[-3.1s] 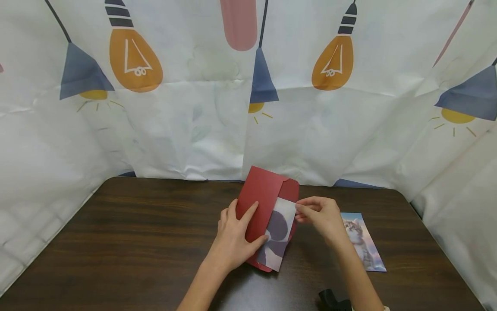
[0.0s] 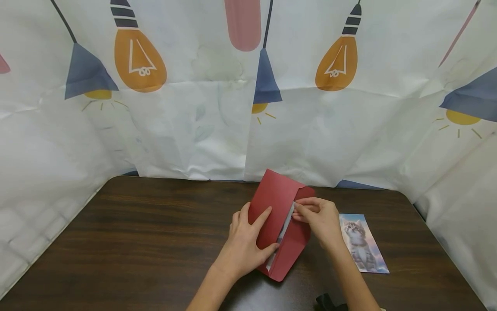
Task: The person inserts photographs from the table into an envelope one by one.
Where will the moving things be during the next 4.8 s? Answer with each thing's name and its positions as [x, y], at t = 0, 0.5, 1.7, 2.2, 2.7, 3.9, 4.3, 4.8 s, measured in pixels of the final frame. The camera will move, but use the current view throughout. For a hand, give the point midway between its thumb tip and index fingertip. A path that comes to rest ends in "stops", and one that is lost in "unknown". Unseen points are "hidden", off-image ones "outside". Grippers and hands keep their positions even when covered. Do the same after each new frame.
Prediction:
gray and white patterned photo: [283, 233] [280, 233] [272, 231] stops
left hand: [266, 229] [264, 229] [257, 226] stops
right hand: [289, 205] [287, 207] [311, 197] [322, 197] [329, 198] [348, 206] [356, 210] [358, 216]

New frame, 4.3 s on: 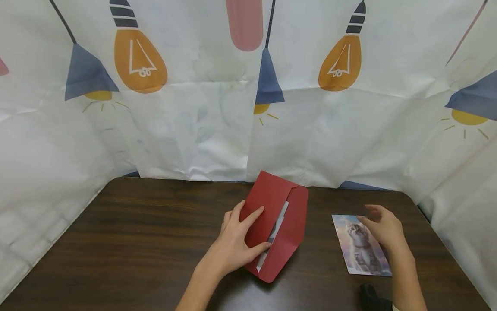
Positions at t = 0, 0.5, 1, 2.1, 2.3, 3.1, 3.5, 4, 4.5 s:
red envelope: [271, 225] [270, 225] [271, 225] [272, 225] [272, 225] [268, 223] [267, 222] [262, 222] [261, 220]
gray and white patterned photo: [274, 233] [273, 234] [274, 233] [276, 234] [275, 234] [272, 231] [271, 231] [266, 230] [265, 228]
kitten photo: [361, 244] [361, 244] [360, 245] [360, 247] [358, 247] [355, 247] [353, 246] [349, 248] [344, 245]
left hand: [258, 229] [257, 228] [258, 228] [260, 228] [260, 228] [255, 227] [254, 226] [250, 225] [249, 224]
right hand: [359, 212] [361, 217] [360, 223] [362, 222] [361, 219] [361, 217] [359, 217] [356, 216] [354, 215]

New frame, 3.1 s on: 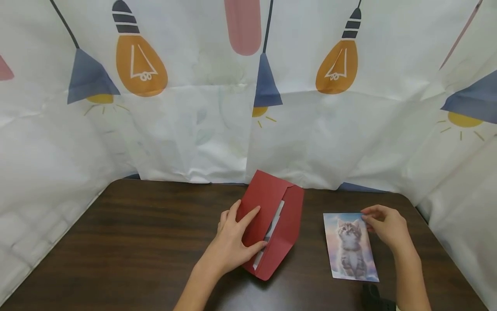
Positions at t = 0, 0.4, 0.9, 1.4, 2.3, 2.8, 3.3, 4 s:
kitten photo: [349, 246] [347, 246] [342, 244] [337, 241] [327, 236] [324, 235] [321, 235] [315, 234]
left hand: [254, 228] [253, 227] [249, 226] [247, 225] [245, 225] [244, 225] [246, 226] [248, 227]
right hand: [359, 218] [357, 218] [354, 217] [352, 216] [347, 212] [345, 211] [343, 210] [337, 209]

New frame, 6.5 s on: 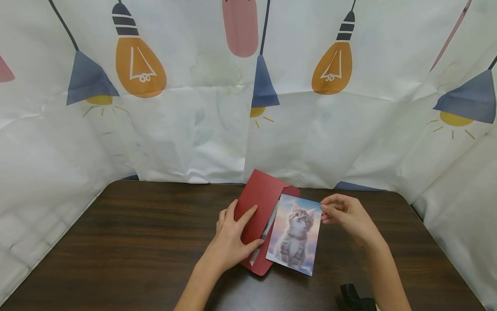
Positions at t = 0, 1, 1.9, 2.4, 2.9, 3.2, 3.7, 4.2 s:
gray and white patterned photo: [266, 231] hidden [255, 258] [255, 259] stops
kitten photo: [295, 234] [291, 233] [287, 229] [284, 229] stops
right hand: [316, 208] [312, 208] [309, 207] [305, 208] [302, 208] [300, 208] [297, 208] [295, 207]

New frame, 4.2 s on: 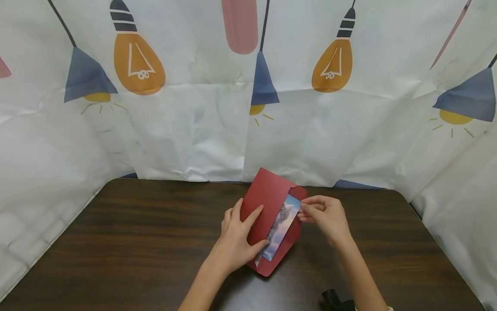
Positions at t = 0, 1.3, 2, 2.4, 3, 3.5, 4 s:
red envelope: [269, 221] [276, 224] [279, 226] [280, 229] [271, 234] [267, 237] [262, 239]
kitten photo: [282, 227] [286, 223] [287, 224] [289, 226] [280, 229] [275, 231] [272, 232]
left hand: [257, 227] [264, 231] [266, 233] [268, 234] [261, 236] [256, 239] [254, 240]

